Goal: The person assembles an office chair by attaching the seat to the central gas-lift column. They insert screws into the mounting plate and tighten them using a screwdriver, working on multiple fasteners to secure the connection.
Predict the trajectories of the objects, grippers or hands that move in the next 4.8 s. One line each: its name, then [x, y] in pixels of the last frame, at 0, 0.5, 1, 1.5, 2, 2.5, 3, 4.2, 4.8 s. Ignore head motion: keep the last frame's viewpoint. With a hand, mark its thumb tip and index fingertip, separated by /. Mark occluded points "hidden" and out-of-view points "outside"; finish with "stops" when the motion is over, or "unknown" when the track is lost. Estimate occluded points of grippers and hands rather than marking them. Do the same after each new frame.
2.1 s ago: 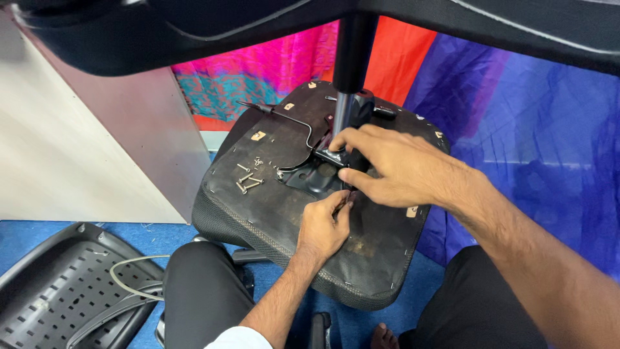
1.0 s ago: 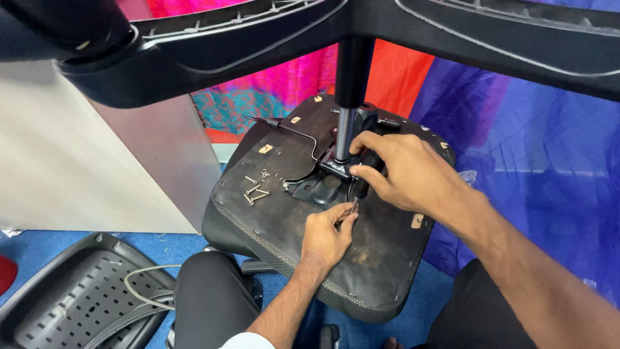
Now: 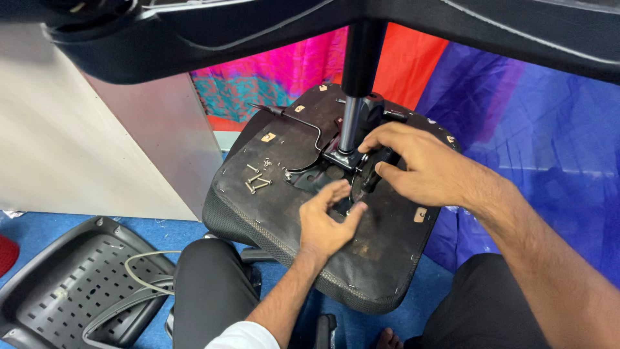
left hand: [359, 205]/[346, 183] [318, 197]/[325, 183] [322, 199]/[329, 186] [323, 199]/[330, 185] [323, 199]/[330, 187] [326, 200]/[333, 188] stops
right hand: [366, 161]/[356, 144] [356, 171]/[357, 150] [375, 157]/[371, 150] [373, 164]/[378, 163] [352, 157]/[359, 147] [363, 167]/[368, 151] [369, 170]/[379, 154] [358, 166]/[353, 150] [355, 178]/[354, 154]

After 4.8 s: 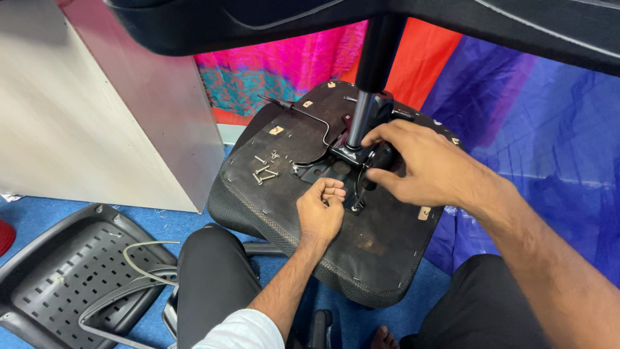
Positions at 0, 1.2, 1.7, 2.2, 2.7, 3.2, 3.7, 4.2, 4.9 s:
black-handled screwdriver: [373, 177] [373, 178] [382, 186] [373, 177] [372, 182] [396, 176] [369, 199] [381, 188] [399, 162]
black chair seat with gas-lift column and base: [336, 192] [336, 192] [336, 192] [336, 192] [336, 192] [336, 192] [343, 190] [341, 178] [346, 166]
silver mounting screw: [356, 207] [355, 205] [355, 209] [352, 205] [351, 205] [357, 205] [386, 178] stops
left hand: [332, 197]/[340, 187] [331, 195]/[341, 186] [331, 198]/[341, 188] [331, 195]/[339, 186] [331, 195]/[340, 186] [299, 180]/[305, 168] [238, 167]/[218, 163] [246, 177]/[219, 184] [276, 211]/[249, 232]
right hand: [364, 173]/[364, 150] [374, 187]/[371, 167] [379, 172]/[395, 176] [380, 181]/[370, 161] [376, 181]/[377, 163] [394, 169]/[403, 157] [395, 197]/[401, 193] [401, 185]/[412, 177] [413, 145]/[418, 150]

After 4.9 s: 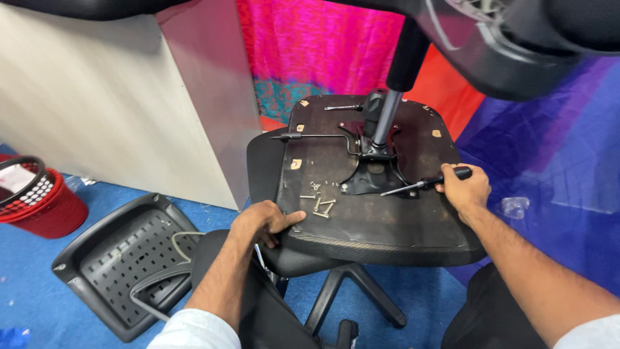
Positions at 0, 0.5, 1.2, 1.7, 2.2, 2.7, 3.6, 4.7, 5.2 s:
black-handled screwdriver: [430, 181] [449, 201] [484, 222] [479, 210] [418, 196] [400, 169] [375, 173] stops
black chair seat with gas-lift column and base: [376, 179] [374, 178] [370, 186] [362, 195] [347, 191] [348, 193] stops
silver mounting screw: [345, 187] [345, 187] [345, 187] [345, 187] [345, 187] [345, 187] [364, 214] [365, 210] [367, 209]
left hand: [305, 215]/[277, 232] [313, 225]/[278, 218] [309, 175]/[291, 189] [306, 195]/[292, 209] [287, 185]/[284, 204] [297, 202]/[249, 224] [368, 220]/[353, 210] [363, 217]/[357, 210] [365, 217]/[353, 213]
right hand: [446, 166]/[451, 171] [441, 166]/[470, 164] [448, 188]/[465, 198] [441, 179]/[460, 193] [412, 159]/[407, 164] [393, 152]/[398, 120] [369, 158]/[375, 127] [372, 162]/[370, 139] [380, 170]/[363, 152]

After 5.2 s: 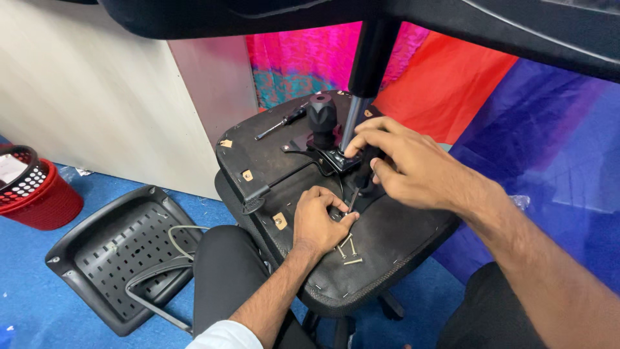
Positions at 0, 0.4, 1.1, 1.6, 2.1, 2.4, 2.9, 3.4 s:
left hand: [355, 217]/[343, 213] [354, 217]/[345, 212] [357, 221]/[342, 212] [338, 216]/[335, 199] stops
right hand: [367, 170]/[350, 151] [360, 167]/[353, 145] [357, 171]/[352, 151] [367, 171]/[360, 143] [367, 165]/[358, 142] [357, 170]/[354, 149] [357, 165]/[365, 152] [358, 173]/[364, 161]

